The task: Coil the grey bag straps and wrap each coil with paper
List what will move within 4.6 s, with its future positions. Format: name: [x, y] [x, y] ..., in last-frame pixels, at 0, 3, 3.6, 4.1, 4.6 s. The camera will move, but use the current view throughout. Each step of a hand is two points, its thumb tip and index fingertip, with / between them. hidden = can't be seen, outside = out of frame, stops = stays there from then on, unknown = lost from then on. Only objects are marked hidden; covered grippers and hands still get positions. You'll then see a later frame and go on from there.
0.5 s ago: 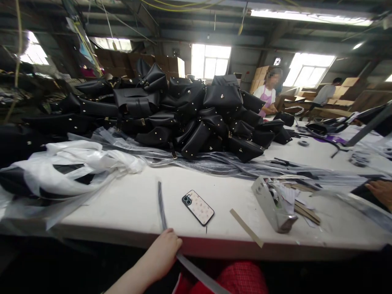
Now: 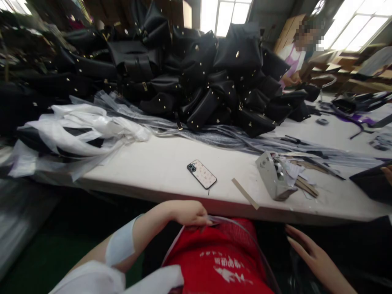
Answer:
grey bag strap in plastic sleeve: [222, 220] [245, 214] [245, 208] [231, 197] [242, 182]
left hand: [211, 224]/[200, 236] [247, 200]/[246, 224] [248, 211]/[237, 211] [227, 180]/[232, 198] [247, 184]/[244, 189]

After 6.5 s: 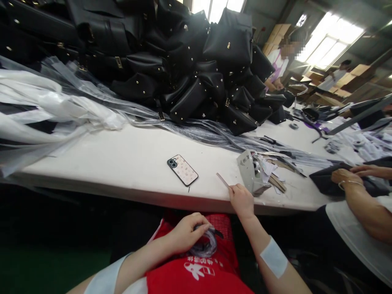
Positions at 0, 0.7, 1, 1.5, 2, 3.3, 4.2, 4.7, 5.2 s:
grey bag strap in plastic sleeve: [206, 243] [205, 243] [202, 241] [203, 241] [202, 242] [204, 245] [205, 220] [212, 217] [214, 214]
white paper strip: [224, 181] [218, 181] [232, 170] [215, 239] [209, 232] [212, 232] [206, 217] [208, 218] [213, 216]
left hand: [210, 225]/[211, 231] [210, 226]/[211, 229] [206, 223]/[209, 228] [210, 219]/[214, 227] [211, 222]/[211, 231] [210, 235]/[206, 230] [208, 221]/[207, 211] [211, 221]/[209, 213] [216, 217]/[214, 211]
right hand: [231, 187]/[230, 190] [226, 188]/[225, 190] [237, 181]/[235, 181] [225, 241]/[229, 247] [213, 238]/[215, 237] [218, 227]/[212, 233] [232, 212]/[226, 201] [268, 177]/[263, 180] [265, 193]/[264, 200]

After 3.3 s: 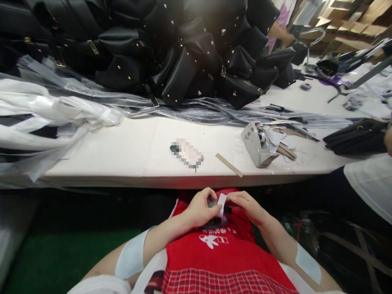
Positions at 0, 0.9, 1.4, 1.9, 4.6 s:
grey bag strap in plastic sleeve: [215, 215] [213, 194] [219, 191] [221, 188] hidden
white paper strip: [221, 203] [213, 192] [216, 192] [220, 190] hidden
left hand: [219, 206]/[215, 202] [216, 195]/[214, 187] [219, 194]/[217, 188] [223, 190]/[221, 186] [176, 127]/[174, 124]
right hand: [226, 199]/[221, 205] [238, 184]/[231, 175] [274, 146]/[270, 151] [272, 162]/[272, 169] unknown

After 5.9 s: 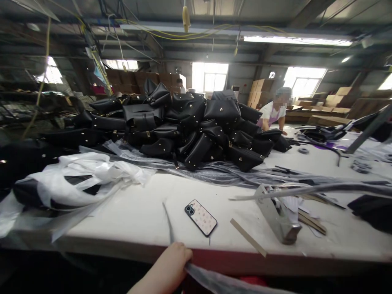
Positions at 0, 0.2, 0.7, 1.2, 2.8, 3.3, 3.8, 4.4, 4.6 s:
grey bag strap in plastic sleeve: [205, 278] [216, 290] outside outside [261, 256] [253, 253] [245, 251] [224, 221] [221, 220]
left hand: [186, 266]/[191, 271] [188, 275]/[189, 282] outside outside [251, 243]/[264, 276] unknown

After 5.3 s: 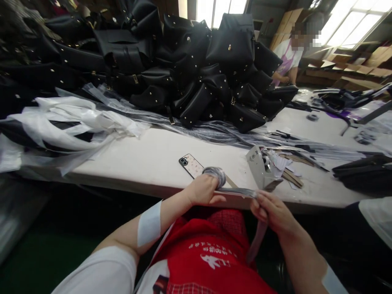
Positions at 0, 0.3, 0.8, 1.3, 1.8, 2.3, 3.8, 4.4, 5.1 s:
grey bag strap in plastic sleeve: [216, 177] [216, 186] [203, 154] [222, 192] [216, 207] [203, 229] [201, 228] [203, 227] [207, 233]
white paper strip: hidden hidden hidden hidden hidden hidden [232, 182] [214, 230] [213, 216]
left hand: [227, 193]/[218, 186] [218, 170]/[220, 195] [194, 140]/[207, 145] [228, 193]/[217, 206] [217, 189]/[222, 193] [207, 207]/[205, 216] [204, 206]/[204, 214] [208, 207]/[207, 215] [214, 217]/[208, 221]
right hand: [249, 196]/[250, 210] [243, 197]/[239, 197] [218, 199]/[215, 202] [231, 191]/[234, 196] [217, 204]/[217, 204] [234, 185]/[235, 186] [239, 184]/[242, 189] [212, 230]/[222, 236] [212, 207]/[216, 211]

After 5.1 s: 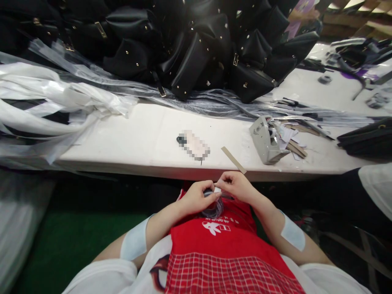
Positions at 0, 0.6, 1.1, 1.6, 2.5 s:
grey bag strap in plastic sleeve: [213, 207] [210, 207] [213, 208] [210, 188] [228, 183]
white paper strip: [217, 191] [214, 190] [216, 191] [214, 181] [224, 186]
left hand: [219, 193]/[213, 196] [214, 192]/[209, 195] [219, 195]/[212, 192] [214, 183]/[211, 179] [227, 188]/[222, 182]
right hand: [216, 183]/[220, 186] [215, 187]/[215, 191] [216, 194]/[213, 194] [223, 190]/[214, 179] [282, 162]/[278, 167]

